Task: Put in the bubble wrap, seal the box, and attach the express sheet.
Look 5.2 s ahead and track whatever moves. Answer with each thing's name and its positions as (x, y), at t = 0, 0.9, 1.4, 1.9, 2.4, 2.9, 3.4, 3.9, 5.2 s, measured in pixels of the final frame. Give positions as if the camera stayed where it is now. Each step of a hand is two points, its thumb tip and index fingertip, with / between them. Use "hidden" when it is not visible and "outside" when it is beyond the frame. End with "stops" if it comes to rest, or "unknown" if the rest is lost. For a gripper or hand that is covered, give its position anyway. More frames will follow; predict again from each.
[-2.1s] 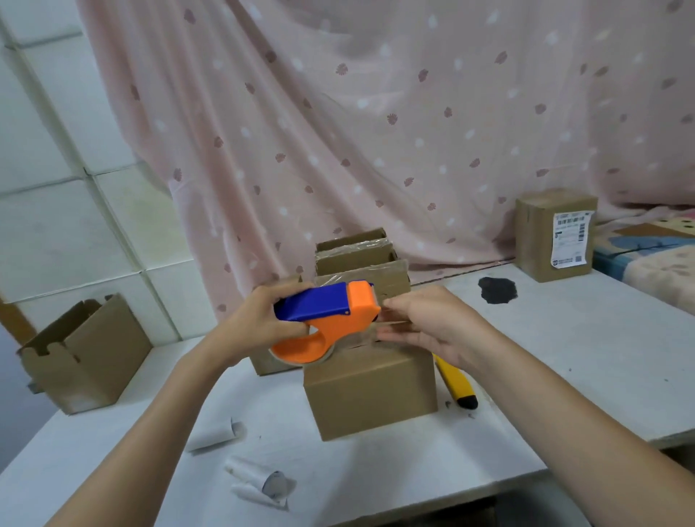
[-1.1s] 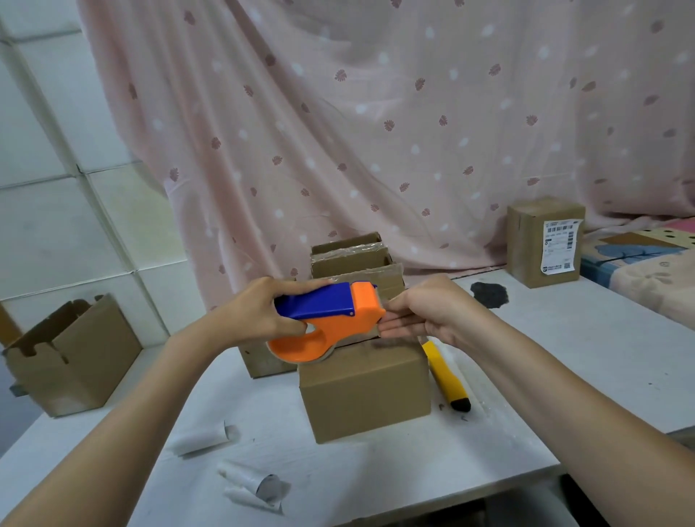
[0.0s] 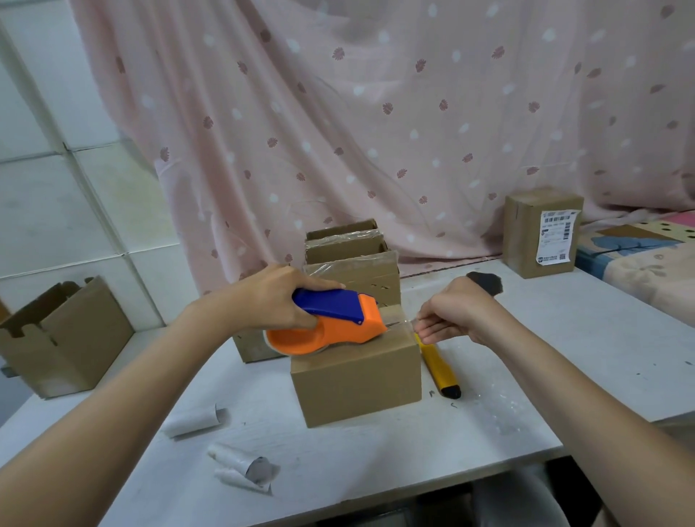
orange and blue tape dispenser: (324, 322) (332, 322) (331, 323) (329, 321) (319, 321) (274, 336) (275, 334) (277, 338) (246, 352)
left hand: (317, 311)/(351, 281) (327, 309)/(359, 284) (323, 315)/(364, 290) (330, 322)/(359, 287) (312, 313)/(351, 290) (265, 330)/(303, 301) (272, 328)/(312, 306) (274, 332)/(311, 307) (242, 347)/(279, 317)
right hand: (424, 316)/(423, 326) (425, 336)/(427, 342) (389, 355)/(385, 310) (394, 355)/(386, 317) (394, 355)/(385, 317) (394, 356)/(385, 320) (339, 361)/(346, 320) (361, 358)/(368, 328) (319, 366)/(321, 326)

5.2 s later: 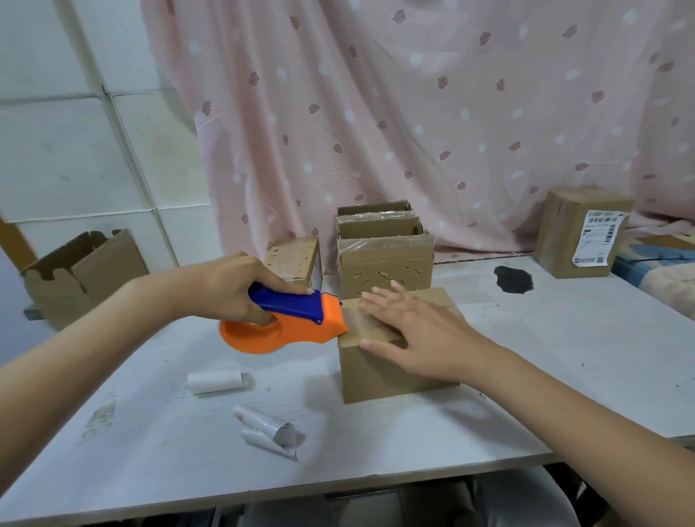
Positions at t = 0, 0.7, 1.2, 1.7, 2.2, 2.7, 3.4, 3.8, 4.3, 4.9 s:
orange and blue tape dispenser: (283, 318) (246, 322) (246, 327) (264, 318) (253, 326) (293, 341) (307, 337) (295, 337) (293, 338) (290, 345)
left hand: (279, 314)/(319, 287) (237, 320)/(277, 289) (246, 318)/(295, 307) (277, 307)/(295, 301) (275, 324)/(275, 310) (284, 345)/(313, 310) (315, 325)/(302, 316) (324, 336)/(306, 319) (331, 344)/(312, 317) (381, 307)/(346, 326)
right hand: (358, 341)/(357, 302) (345, 347)/(346, 301) (343, 349)/(330, 311) (342, 351)/(331, 312) (343, 349)/(330, 311) (342, 348)/(331, 310) (341, 350)/(334, 304) (341, 349)/(335, 304) (356, 315)/(348, 297) (408, 303)/(441, 315)

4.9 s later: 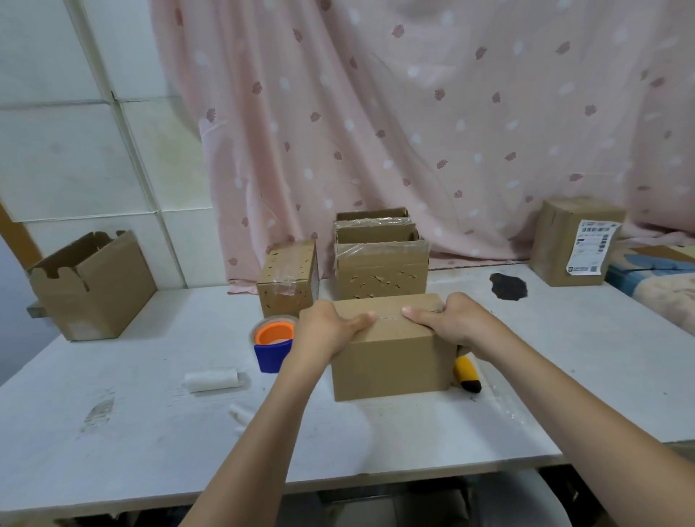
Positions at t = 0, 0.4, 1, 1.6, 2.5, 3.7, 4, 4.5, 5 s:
small closed cardboard box: (392, 348) (393, 347) (393, 349) (400, 365) (402, 364) (405, 353) (409, 361) (408, 367) (408, 372)
left hand: (375, 310)/(341, 328) (366, 310)/(339, 328) (340, 316)/(338, 339) (359, 329)/(349, 346) (384, 335)/(377, 331) (375, 342)/(369, 347) (392, 341)/(365, 323) (380, 337)/(372, 349) (267, 377)/(298, 367)
right hand: (400, 306)/(434, 319) (417, 314)/(432, 327) (438, 309)/(441, 316) (396, 329)/(437, 324) (394, 330)/(406, 347) (426, 330)/(420, 348) (431, 318)/(419, 338) (413, 333)/(418, 356) (375, 337)/(381, 332)

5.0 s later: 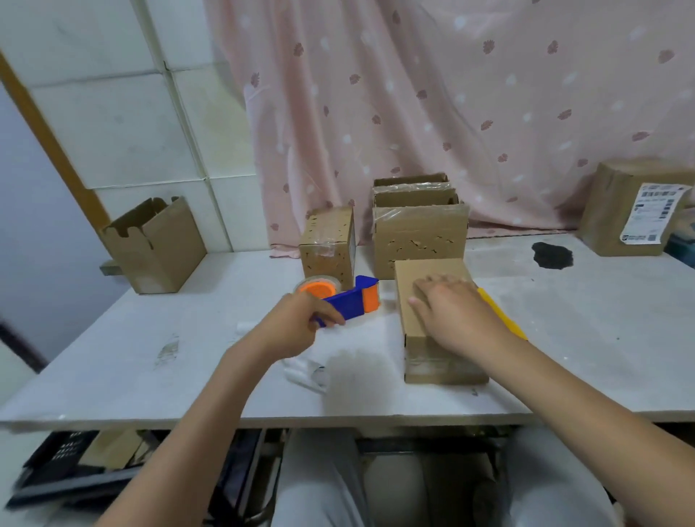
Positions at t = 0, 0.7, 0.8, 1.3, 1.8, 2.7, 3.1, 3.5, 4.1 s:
white printed shipping label: (305, 374) (326, 341) (347, 322) (436, 266) (466, 269) (456, 275) (455, 279) (455, 281) (446, 293)
left hand: (311, 327)/(339, 320) (316, 337)/(336, 319) (333, 315)/(355, 302) (404, 261)/(426, 241) (434, 270)/(449, 259) (426, 262)/(446, 249) (424, 271)/(442, 256) (422, 278)/(422, 240) (436, 317)/(417, 295)
right hand: (412, 294)/(417, 291) (410, 283)/(400, 279) (382, 290)/(369, 282) (442, 294)/(435, 271) (448, 301)/(458, 263) (440, 312)/(452, 275) (442, 312)/(463, 267) (444, 315)/(480, 261) (444, 318)/(450, 297)

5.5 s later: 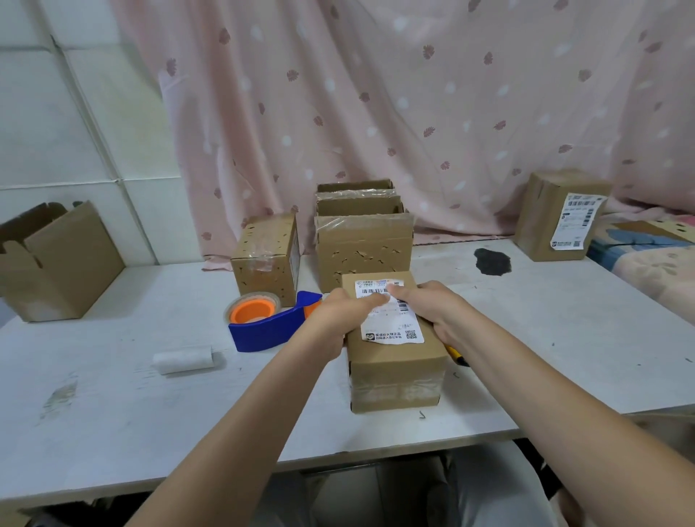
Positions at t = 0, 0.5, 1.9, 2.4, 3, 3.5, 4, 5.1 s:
left hand: (393, 293)/(368, 303) (389, 298)/(365, 301) (361, 283)/(329, 292) (365, 280)/(331, 290) (393, 353)/(372, 309) (395, 349)/(374, 307) (392, 346)/(374, 306) (377, 285)/(363, 309)
right hand: (385, 289)/(395, 301) (392, 283)/(413, 291) (393, 307)/(399, 307) (397, 336)/(391, 319) (399, 338)/(389, 319) (381, 300)/(398, 304) (387, 285)/(403, 292) (389, 282)/(401, 297)

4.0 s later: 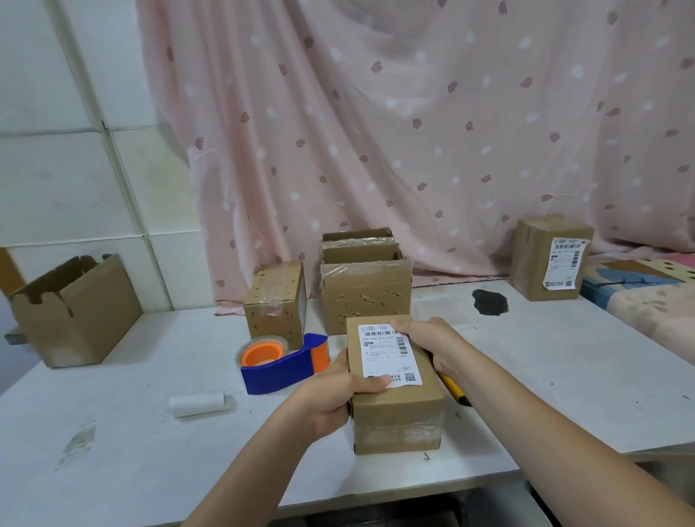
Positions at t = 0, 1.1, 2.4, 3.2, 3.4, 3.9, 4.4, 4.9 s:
left hand: (393, 385)/(376, 347) (379, 327)/(367, 350) (366, 322)/(352, 341) (365, 327)/(336, 334) (370, 326)/(336, 335) (376, 324)/(354, 340) (379, 358)/(365, 347) (379, 359)/(373, 345)
right hand: (388, 327)/(404, 333) (390, 324)/(402, 338) (404, 326)/(401, 338) (402, 384)/(394, 362) (408, 391)/(393, 365) (384, 339)/(401, 343) (396, 340)/(407, 341) (383, 329)/(409, 332)

